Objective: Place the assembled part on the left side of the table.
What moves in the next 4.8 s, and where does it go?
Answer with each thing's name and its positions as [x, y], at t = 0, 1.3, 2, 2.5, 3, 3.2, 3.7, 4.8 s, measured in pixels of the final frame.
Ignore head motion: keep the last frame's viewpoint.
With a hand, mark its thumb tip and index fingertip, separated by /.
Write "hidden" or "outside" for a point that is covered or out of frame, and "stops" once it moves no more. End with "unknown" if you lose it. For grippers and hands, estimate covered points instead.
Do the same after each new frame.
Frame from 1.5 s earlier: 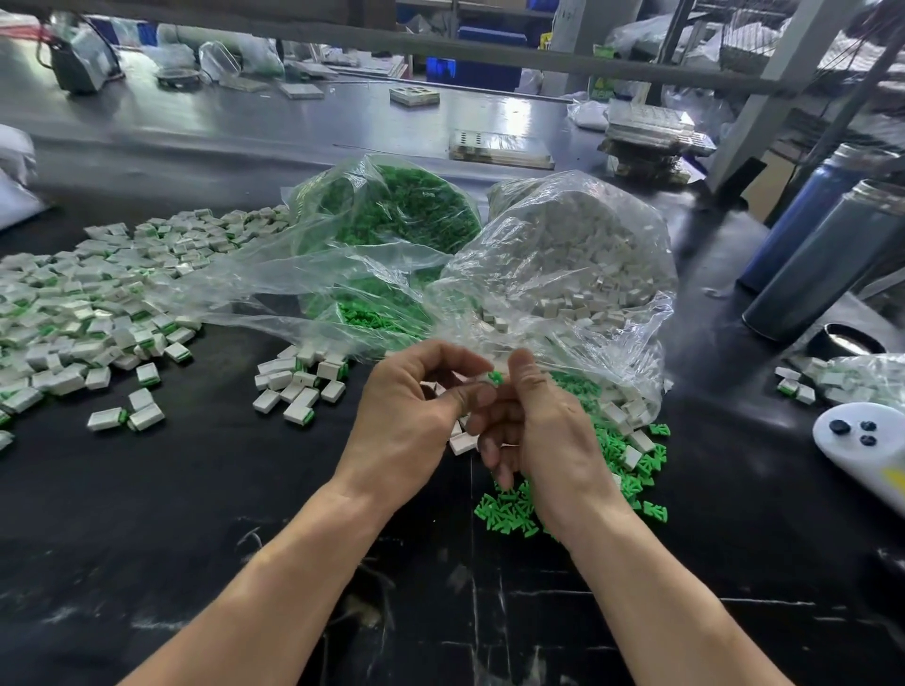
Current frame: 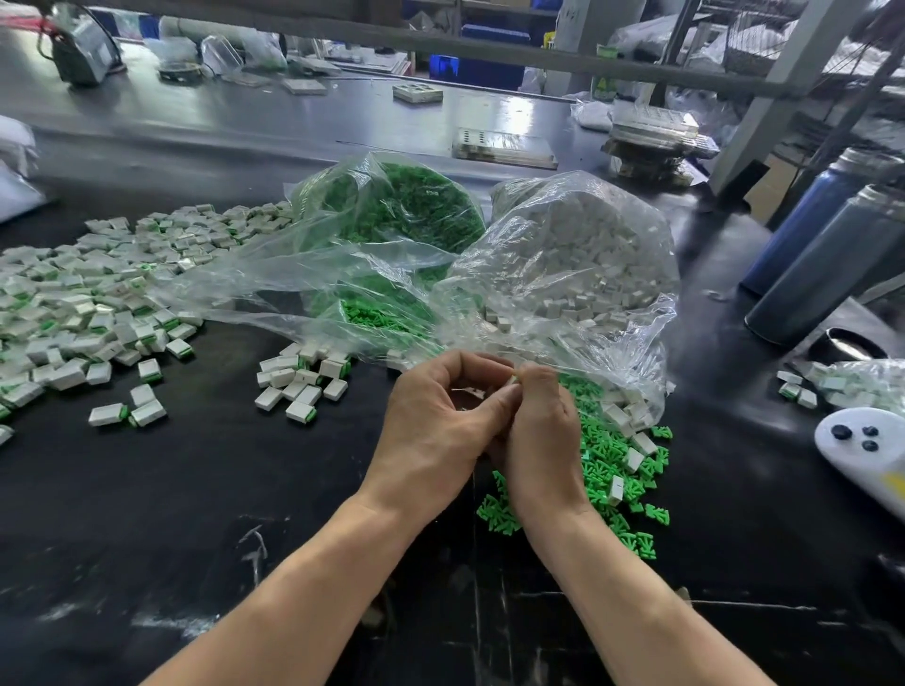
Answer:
small white block: hidden [431, 401] [430, 401] [440, 386] [452, 368] [457, 359] [478, 365] [482, 382]
small green plastic clip: hidden hidden hidden hidden [500, 346] [490, 334] [493, 360] [490, 371]
left hand: [522, 389]/[515, 384] [426, 391]/[427, 387] [430, 395]/[432, 382] [435, 392]/[436, 385] [457, 370]/[454, 352] [456, 363]/[448, 343] [479, 364]/[477, 353] [481, 382]/[484, 380]
right hand: [519, 366]/[463, 360] [509, 371]/[512, 399] [480, 396]/[471, 389] [478, 393]/[480, 393] [503, 355]/[496, 330] [500, 336]/[495, 325] [500, 362]/[496, 360] [496, 372]/[494, 379]

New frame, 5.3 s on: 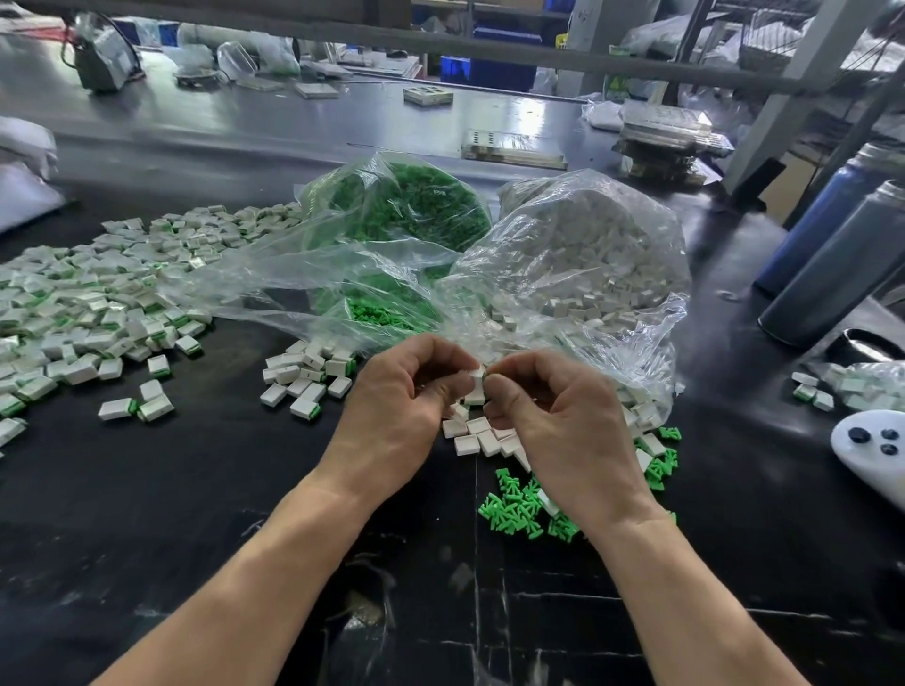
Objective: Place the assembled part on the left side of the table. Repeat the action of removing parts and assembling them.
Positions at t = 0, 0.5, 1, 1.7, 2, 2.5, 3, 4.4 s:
small white block: [477, 379] [478, 377] [444, 347] [505, 380] [518, 381] [514, 378] [509, 376] hidden
small green plastic clip: [485, 373] [469, 359] [454, 344] [513, 379] [527, 379] [517, 376] hidden hidden
left hand: [467, 380]/[474, 370] [469, 383]/[478, 372] [451, 352]/[461, 328] [510, 387]/[512, 385] [526, 390]/[527, 385] [525, 383]/[527, 377] [518, 379]/[519, 376] [393, 368]/[393, 368]
right hand: [487, 384]/[486, 380] [487, 387]/[482, 377] [515, 387]/[509, 383] [532, 337]/[463, 401] [538, 342]/[466, 379] [542, 354]/[475, 382] [535, 355]/[468, 373] [528, 379]/[530, 393]

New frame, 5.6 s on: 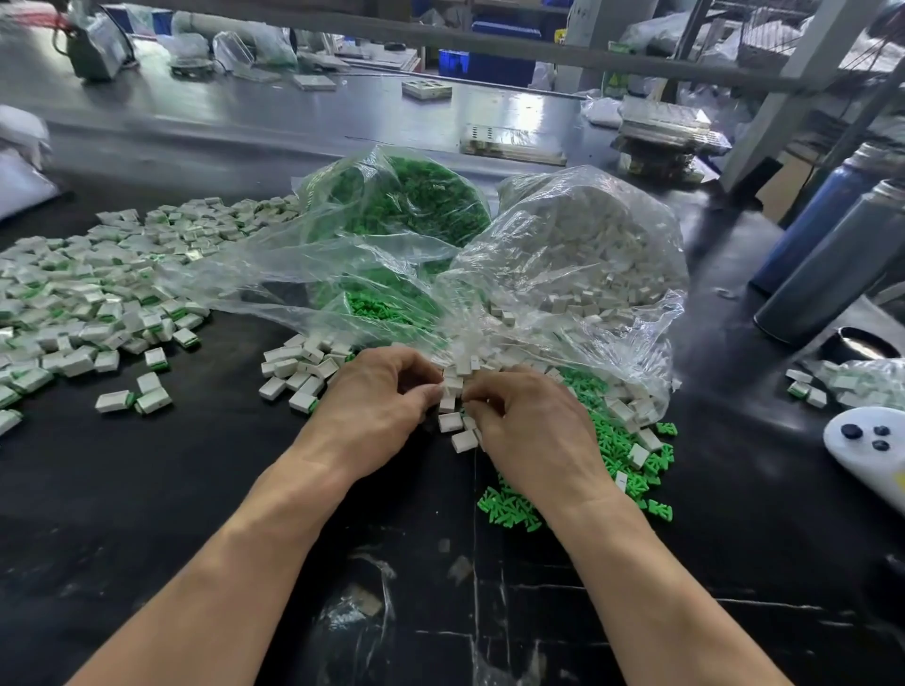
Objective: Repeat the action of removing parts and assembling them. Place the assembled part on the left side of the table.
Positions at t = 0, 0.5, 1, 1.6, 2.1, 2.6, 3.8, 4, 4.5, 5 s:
small white block: [447, 400] [447, 401] [461, 375] [466, 376] [479, 374] [469, 376] [478, 371] [492, 363] [505, 373] [515, 377]
small green plastic clip: hidden hidden [480, 366] [473, 371] [478, 370] [483, 369] [503, 362] [506, 361] [512, 371] [521, 376]
left hand: [444, 386]/[445, 382] [447, 387]/[446, 384] [457, 376]/[460, 373] [462, 378]/[462, 372] [478, 375]/[471, 363] [475, 389]/[479, 367] [473, 377]/[487, 362] [497, 370]/[500, 354] [520, 391]/[507, 375] [524, 384]/[520, 380]
right hand: [470, 393]/[460, 388] [456, 392]/[459, 396] [494, 348]/[482, 367] [483, 361]/[473, 376] [487, 357]/[482, 368] [490, 364]/[486, 389] [500, 354]/[484, 389] [546, 328]/[480, 383] [527, 328]/[467, 381] [534, 351]/[472, 381]

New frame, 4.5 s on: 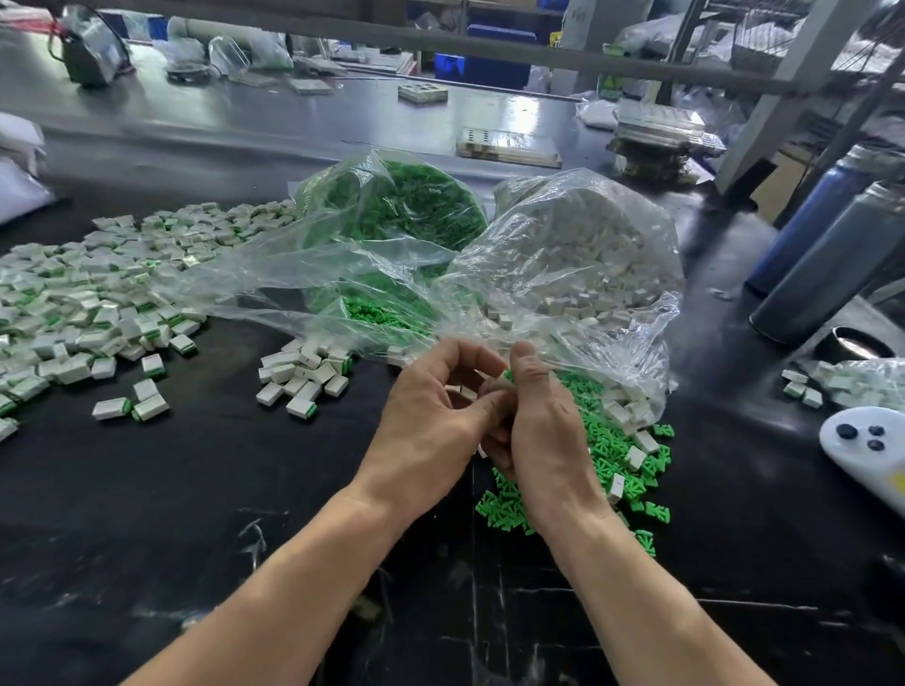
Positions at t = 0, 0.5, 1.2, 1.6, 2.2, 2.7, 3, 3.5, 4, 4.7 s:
small white block: [502, 378] [512, 381] [512, 376] [483, 361] hidden hidden hidden hidden hidden hidden
small green plastic clip: [509, 375] [517, 380] [517, 374] [490, 361] hidden hidden hidden hidden hidden hidden
small white block: [462, 448] [462, 448] [462, 448] [462, 448] [462, 448] [462, 448] [462, 448] [468, 449] [466, 420] [474, 373]
left hand: [516, 394]/[504, 379] [520, 388]/[517, 384] [519, 381]/[516, 379] [492, 372]/[488, 363] [385, 370]/[387, 369] [322, 339]/[324, 339] [443, 403]/[438, 406] [480, 451]/[461, 438] [477, 427]/[462, 413] [485, 386]/[480, 363]
right hand: [523, 332]/[464, 386] [531, 355]/[469, 386] [532, 349]/[466, 379] [504, 350]/[490, 366] [516, 359]/[502, 369] [545, 354]/[533, 369] [535, 398]/[534, 401] [511, 394]/[523, 402] [516, 387]/[528, 400] [507, 363]/[511, 359]

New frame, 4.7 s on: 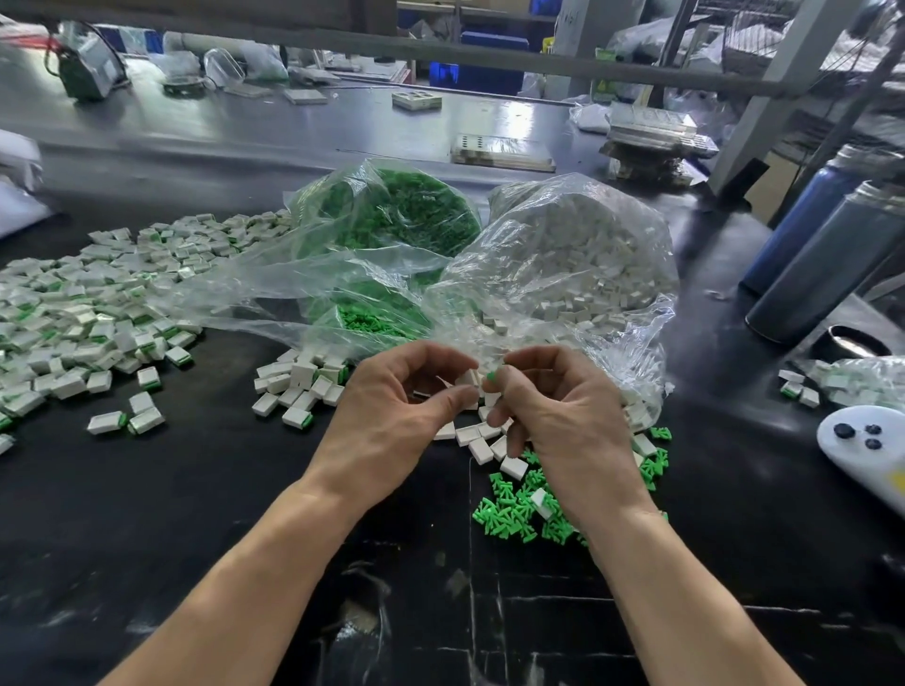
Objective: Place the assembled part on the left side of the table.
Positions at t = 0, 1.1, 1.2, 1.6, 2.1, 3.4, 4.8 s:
small white block: [468, 380] [467, 386] [467, 386] [465, 379] [463, 388] [493, 378] [514, 392]
small green plastic clip: [491, 376] [481, 378] [481, 378] [479, 377] [474, 384] [500, 377] hidden
left hand: [479, 393]/[474, 370] [479, 401]/[475, 378] [477, 401]/[476, 378] [469, 396]/[468, 376] [466, 396]/[474, 376] [503, 386]/[494, 386] [520, 399]/[520, 396]
right hand: [501, 370]/[505, 366] [490, 377]/[491, 383] [488, 376]/[490, 383] [476, 389]/[476, 387] [478, 391]/[477, 381] [515, 344]/[455, 400] [529, 368]/[462, 384]

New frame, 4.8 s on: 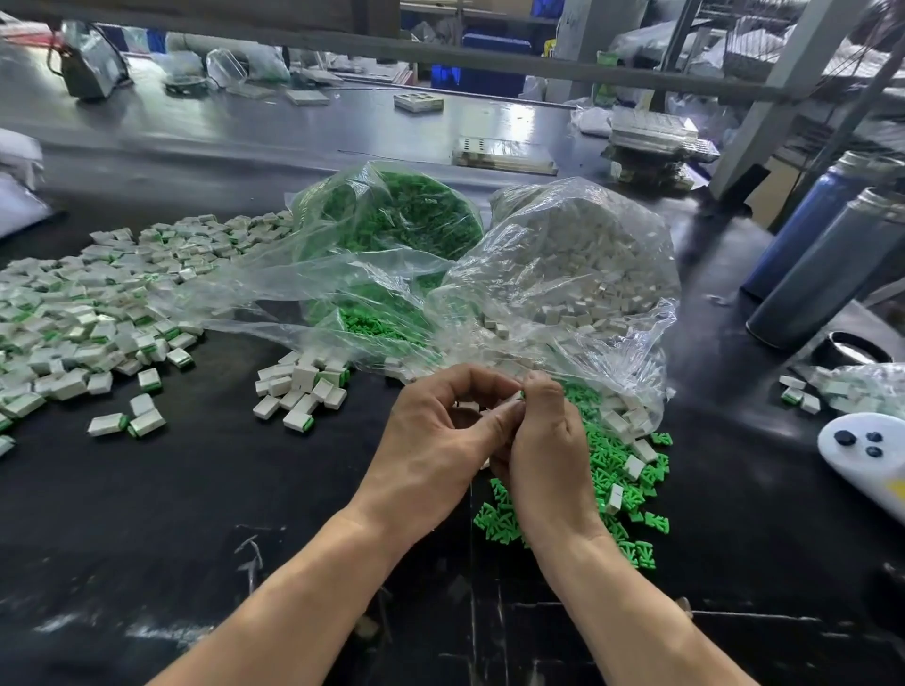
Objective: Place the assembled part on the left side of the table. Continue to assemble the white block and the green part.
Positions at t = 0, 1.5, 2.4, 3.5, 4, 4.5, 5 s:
small white block: [444, 435] [444, 435] [444, 435] [442, 434] [462, 383] [469, 390] [474, 399]
left hand: [522, 405]/[522, 401] [467, 389]/[465, 374] [366, 352]/[348, 370] [451, 432]/[446, 417] [466, 395]/[470, 374] [475, 402]/[471, 386] [471, 409]/[473, 389]
right hand: [531, 373]/[464, 389] [529, 360]/[509, 374] [534, 403]/[544, 419] [509, 411]/[520, 413] [514, 373]/[512, 360] [489, 379]/[493, 375] [482, 386]/[487, 376]

